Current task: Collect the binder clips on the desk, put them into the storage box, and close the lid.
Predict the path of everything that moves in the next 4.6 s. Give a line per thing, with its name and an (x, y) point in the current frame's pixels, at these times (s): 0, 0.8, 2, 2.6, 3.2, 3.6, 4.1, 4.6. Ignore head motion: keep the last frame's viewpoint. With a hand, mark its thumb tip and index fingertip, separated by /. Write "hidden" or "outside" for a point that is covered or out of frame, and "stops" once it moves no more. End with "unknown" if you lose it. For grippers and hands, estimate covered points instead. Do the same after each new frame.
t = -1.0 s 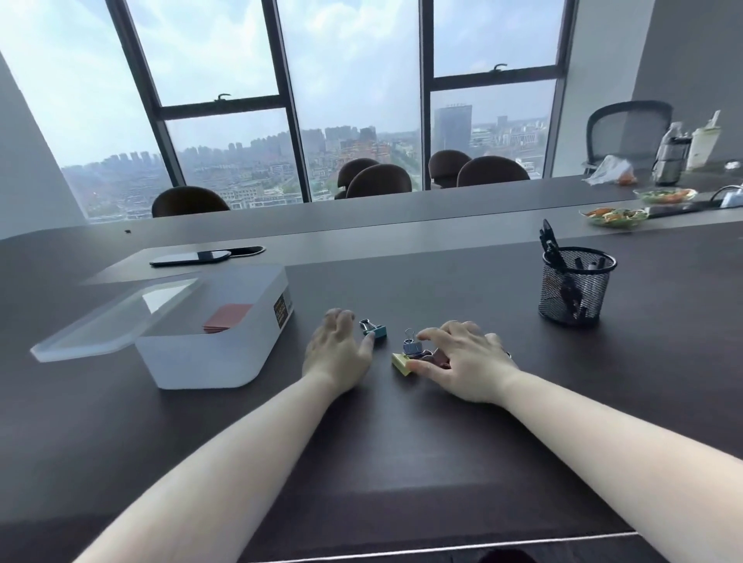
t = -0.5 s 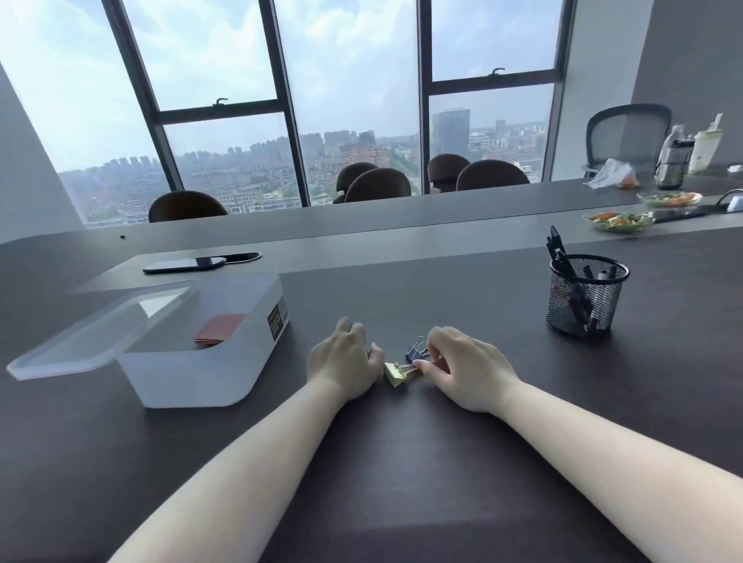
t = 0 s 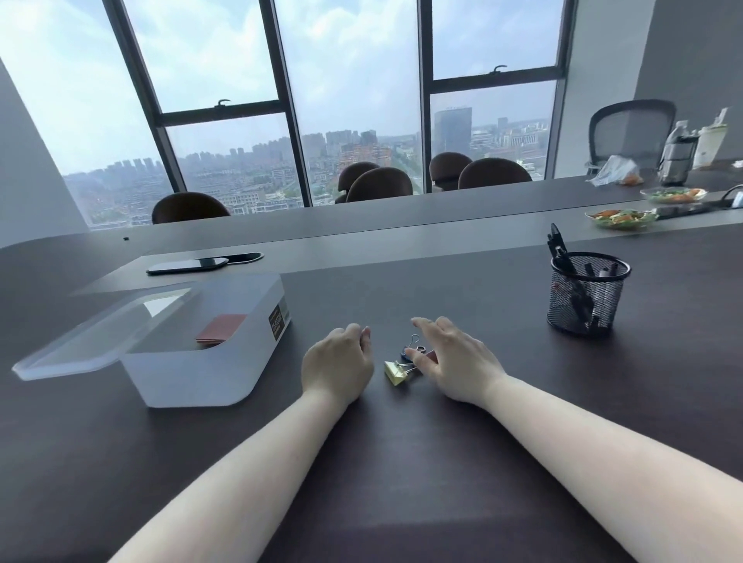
yellow binder clip: (396, 371) (387, 365) (185, 307) hidden hidden hidden hidden hidden
bunch of blue and red binder clips: (416, 353) (424, 343) hidden (227, 344) (214, 401) stops
translucent storage box lid: (107, 333) (107, 333) (107, 333) (107, 333) (134, 333) (134, 331) (126, 279) (200, 268)
left hand: (367, 326)/(356, 346) (395, 362)/(374, 356) (206, 307)/(193, 313) (187, 344)/(186, 338) (128, 302)/(110, 291) (67, 324)/(50, 330) (69, 218)/(64, 222) (221, 258)/(207, 250)
right hand: (407, 348)/(411, 319) (413, 349)/(431, 341) (188, 280)/(188, 289) (215, 325)/(212, 328) (247, 294)/(251, 286) (262, 285)/(271, 269) (283, 281)/(271, 291) (287, 267)/(286, 280)

